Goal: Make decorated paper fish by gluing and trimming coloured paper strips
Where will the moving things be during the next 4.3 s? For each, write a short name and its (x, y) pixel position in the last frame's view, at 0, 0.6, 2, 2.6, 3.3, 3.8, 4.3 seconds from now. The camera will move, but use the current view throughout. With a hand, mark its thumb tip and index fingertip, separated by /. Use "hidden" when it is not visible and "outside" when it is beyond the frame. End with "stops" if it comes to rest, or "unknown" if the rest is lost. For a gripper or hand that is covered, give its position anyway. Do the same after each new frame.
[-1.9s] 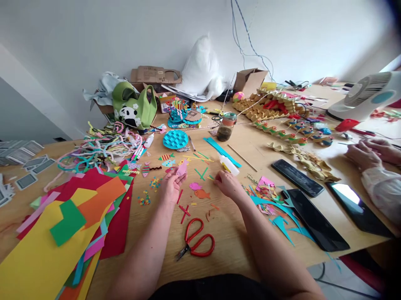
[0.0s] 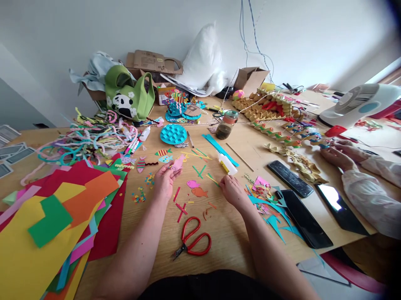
light pink paper fish: (178, 163) (179, 163) (179, 165) (190, 168) (180, 165) stops
green paper strip: (211, 178) (211, 178) (212, 178) (198, 173) (186, 171) (180, 168) (180, 170)
yellow paper strip: (213, 180) (214, 182) (209, 190) hidden hidden hidden hidden
left hand: (175, 168)/(174, 162) (176, 169)/(174, 162) (176, 170)/(174, 163) (184, 175)/(186, 166) (176, 170)/(175, 162) stops
right hand: (222, 184)/(221, 186) (226, 187)/(223, 188) (221, 183)/(217, 184) (203, 173)/(205, 176) (190, 173)/(192, 176) (184, 172)/(185, 177) (183, 173)/(185, 177)

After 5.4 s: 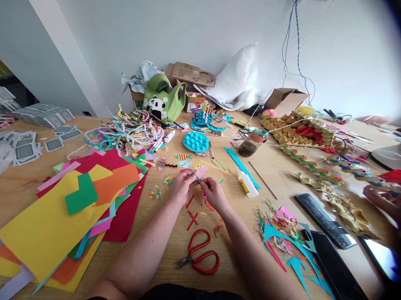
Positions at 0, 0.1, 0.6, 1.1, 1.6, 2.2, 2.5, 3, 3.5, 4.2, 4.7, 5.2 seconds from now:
light pink paper fish: (200, 172) (201, 173) (200, 173) (201, 173) (202, 175) (205, 174) (205, 175) (205, 175) (206, 175) (205, 175) (208, 175) (208, 175)
left hand: (199, 176)/(196, 172) (199, 176)/(196, 172) (198, 175)/(196, 172) (198, 176)/(196, 172) (200, 177)/(198, 172) (201, 178)/(199, 179) (201, 179)/(199, 179) (202, 180)/(200, 180) (202, 180)/(200, 180) (200, 179)/(199, 180) (202, 181)/(203, 182) (202, 182)/(203, 183)

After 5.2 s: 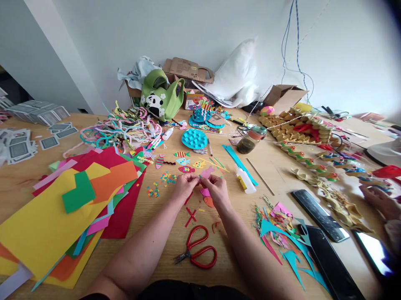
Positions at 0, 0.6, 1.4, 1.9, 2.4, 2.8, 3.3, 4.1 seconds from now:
light pink paper fish: (206, 172) (203, 172) (199, 170) (195, 166) (197, 166) (197, 167) (198, 169) (199, 170)
yellow paper strip: hidden hidden hidden (223, 204) (219, 201) (219, 202) (220, 202) (209, 176)
left hand: (200, 179)/(201, 180) (199, 178)/(198, 177) (196, 174)/(195, 175) (194, 172)/(191, 171) (196, 173)/(192, 172) (196, 174)/(192, 173) (197, 174)/(193, 174) (198, 174)/(195, 174)
right hand: (200, 177)/(203, 184) (199, 179)/(203, 183) (205, 175)/(204, 177) (226, 175)/(225, 176) (224, 203)/(222, 204) (228, 206)/(226, 207) (232, 210)/(227, 210) (212, 180)/(213, 183)

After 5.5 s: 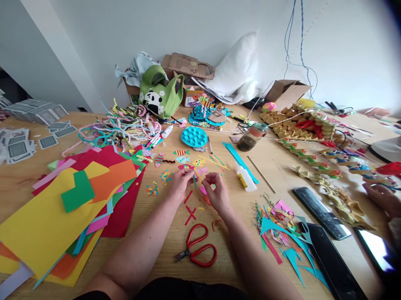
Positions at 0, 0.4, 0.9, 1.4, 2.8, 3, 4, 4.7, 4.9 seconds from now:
left hand: (196, 171)/(194, 172) (197, 172)/(194, 172) (196, 172)/(194, 172) (196, 173)/(194, 172) (202, 176)/(199, 175) (203, 176)/(200, 175) (206, 179)/(204, 178) (203, 177)/(202, 177) (203, 176)/(202, 178)
right hand: (205, 182)/(206, 179) (204, 183)/(204, 181) (203, 184)/(203, 182) (202, 184)/(203, 183) (201, 180)/(200, 185) (202, 180)/(201, 185) (202, 180)/(207, 187) stops

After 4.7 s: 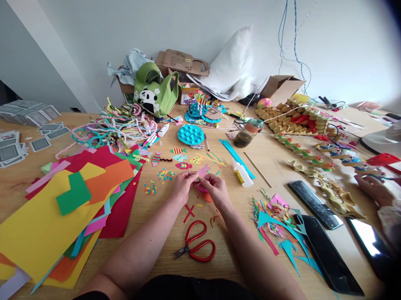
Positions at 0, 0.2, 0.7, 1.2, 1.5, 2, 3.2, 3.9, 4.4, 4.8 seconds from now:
light pink paper fish: (203, 172) (203, 173) (203, 171) (201, 169) (197, 167) (192, 165) stops
left hand: (200, 174)/(199, 175) (200, 174)/(199, 175) (202, 176)/(200, 176) (200, 174)/(198, 175) (197, 172)/(193, 172) (192, 169)/(189, 170) stops
right hand: (200, 178)/(203, 184) (200, 178)/(204, 183) (201, 178)/(203, 183) (204, 174)/(202, 181) (211, 169)/(208, 174) (223, 157)/(221, 157) (214, 156)/(213, 157) (219, 156)/(217, 156) (215, 157)/(215, 154) (210, 164)/(210, 166)

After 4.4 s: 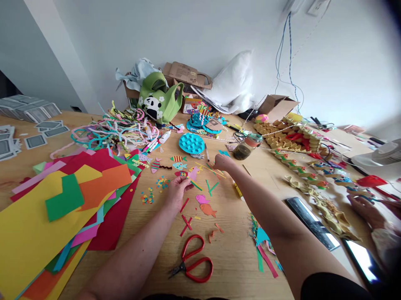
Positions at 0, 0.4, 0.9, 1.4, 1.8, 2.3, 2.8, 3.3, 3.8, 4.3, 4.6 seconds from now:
light pink paper fish: (193, 174) (196, 174) (200, 178) (198, 176) (195, 173) (190, 170) (188, 170) (189, 171) (194, 173) (205, 182) (199, 177)
green paper strip: (196, 186) (199, 187) (202, 190) (201, 190) (199, 186) (194, 180) (194, 182) (195, 182) (197, 185) (204, 196) (201, 191)
yellow paper strip: (197, 185) (201, 186) (203, 190) (202, 188) (200, 185) (195, 179) (197, 181) (198, 181) (198, 184) (205, 194) (203, 189)
yellow paper strip: hidden (207, 168) (209, 176) (212, 185) (215, 193) (219, 199) (219, 199) (219, 199) (219, 199) hidden hidden
green paper strip: (214, 186) (214, 186) (214, 186) (214, 186) (214, 186) (214, 186) (213, 186) (212, 186) (211, 186) (206, 189) (204, 189)
left hand: (192, 178)/(190, 179) (194, 180)/(192, 179) (198, 184)/(195, 183) (197, 182)/(194, 181) (194, 180)/(191, 178) (188, 177)/(187, 175) (188, 177)/(186, 176) (189, 177)/(186, 176) (192, 180)/(190, 178) (201, 187)/(199, 186) (197, 183)/(194, 182)
right hand: (215, 168)/(214, 164) (210, 175)/(210, 177) (206, 186)/(206, 188) (202, 185)/(204, 190) (214, 189)/(213, 193) (222, 195)/(222, 198) (213, 191)/(213, 194) (212, 191)/(213, 194) (217, 181)/(215, 182) (207, 190)/(206, 192) (202, 187)/(203, 190)

